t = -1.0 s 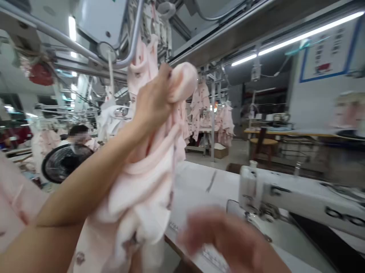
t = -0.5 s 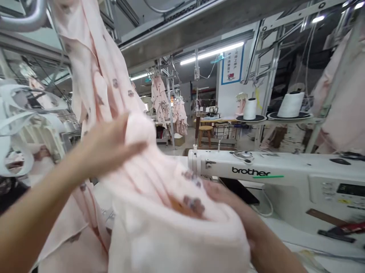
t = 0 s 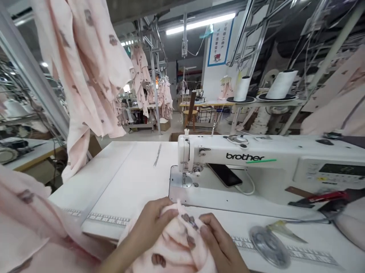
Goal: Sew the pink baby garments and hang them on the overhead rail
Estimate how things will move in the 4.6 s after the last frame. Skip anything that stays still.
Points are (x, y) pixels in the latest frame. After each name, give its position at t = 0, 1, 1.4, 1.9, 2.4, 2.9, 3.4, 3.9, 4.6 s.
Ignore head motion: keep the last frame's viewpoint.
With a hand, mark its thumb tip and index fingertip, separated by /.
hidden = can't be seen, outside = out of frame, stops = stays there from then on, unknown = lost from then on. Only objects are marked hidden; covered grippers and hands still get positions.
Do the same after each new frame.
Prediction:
pink bear-print baby garment: (174, 246) (181, 256) (180, 252) (181, 231) (185, 225) (186, 217) (186, 218) (185, 223) (185, 218)
left hand: (176, 209)/(178, 213) (178, 216)/(184, 220) (181, 208)/(182, 192) (185, 186)/(184, 189) (182, 177)/(183, 180) (181, 176)/(183, 177) (181, 176)/(183, 177) (181, 174)/(183, 173) (180, 173)/(181, 174)
right hand: (200, 223)/(197, 233) (185, 212)/(188, 226) (189, 214)/(186, 224) (189, 187)/(190, 194) (192, 180)/(193, 183) (194, 179)/(193, 183) (194, 180)/(193, 182) (194, 178)/(193, 181) (197, 174)/(194, 176)

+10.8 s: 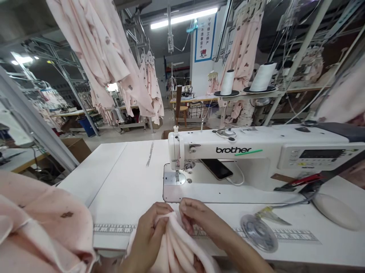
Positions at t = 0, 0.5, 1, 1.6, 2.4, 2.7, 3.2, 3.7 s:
pink bear-print baby garment: (176, 246) (179, 245) (177, 229) (178, 229) (179, 234) (181, 234) (179, 232) (178, 216)
left hand: (165, 214)/(170, 216) (174, 205)/(180, 204) (175, 181)/(175, 185) (174, 177)/(176, 179) (174, 176)/(176, 176) (174, 175)/(175, 175) (173, 174)/(174, 174) (172, 174)/(176, 171)
right hand: (179, 205)/(184, 218) (183, 207)/(176, 215) (185, 182)/(184, 184) (188, 179)/(186, 180) (186, 176)/(186, 179) (186, 175)/(186, 179) (186, 175)/(185, 178) (188, 170)/(187, 173)

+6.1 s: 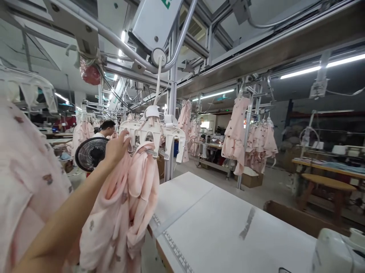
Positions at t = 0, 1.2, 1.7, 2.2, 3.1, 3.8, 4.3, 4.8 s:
pink bear-print baby garment: (123, 209) (296, 141) stops
pink bear-print baby garment: hidden (145, 232) (132, 237) (182, 221) outside outside outside outside
left hand: (128, 138)/(127, 134) (133, 157)/(136, 158) (139, 158)/(132, 161) (248, 37)/(216, 62) outside outside outside outside

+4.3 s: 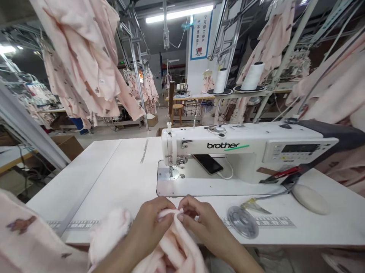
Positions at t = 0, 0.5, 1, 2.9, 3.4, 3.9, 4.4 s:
pink bear-print baby garment: (168, 249) (167, 245) (167, 244) (168, 205) (168, 209) (166, 218) (166, 217)
left hand: (171, 212)/(177, 215) (164, 210)/(174, 215) (166, 195)/(168, 184) (169, 172)/(171, 173) (168, 170)/(170, 172) (168, 169)/(170, 168) (168, 167)/(170, 165)
right hand: (179, 213)/(179, 217) (167, 208)/(171, 216) (173, 203)/(172, 211) (178, 173)/(178, 174) (179, 172)/(179, 176) (178, 170)/(178, 174) (180, 168)/(179, 173)

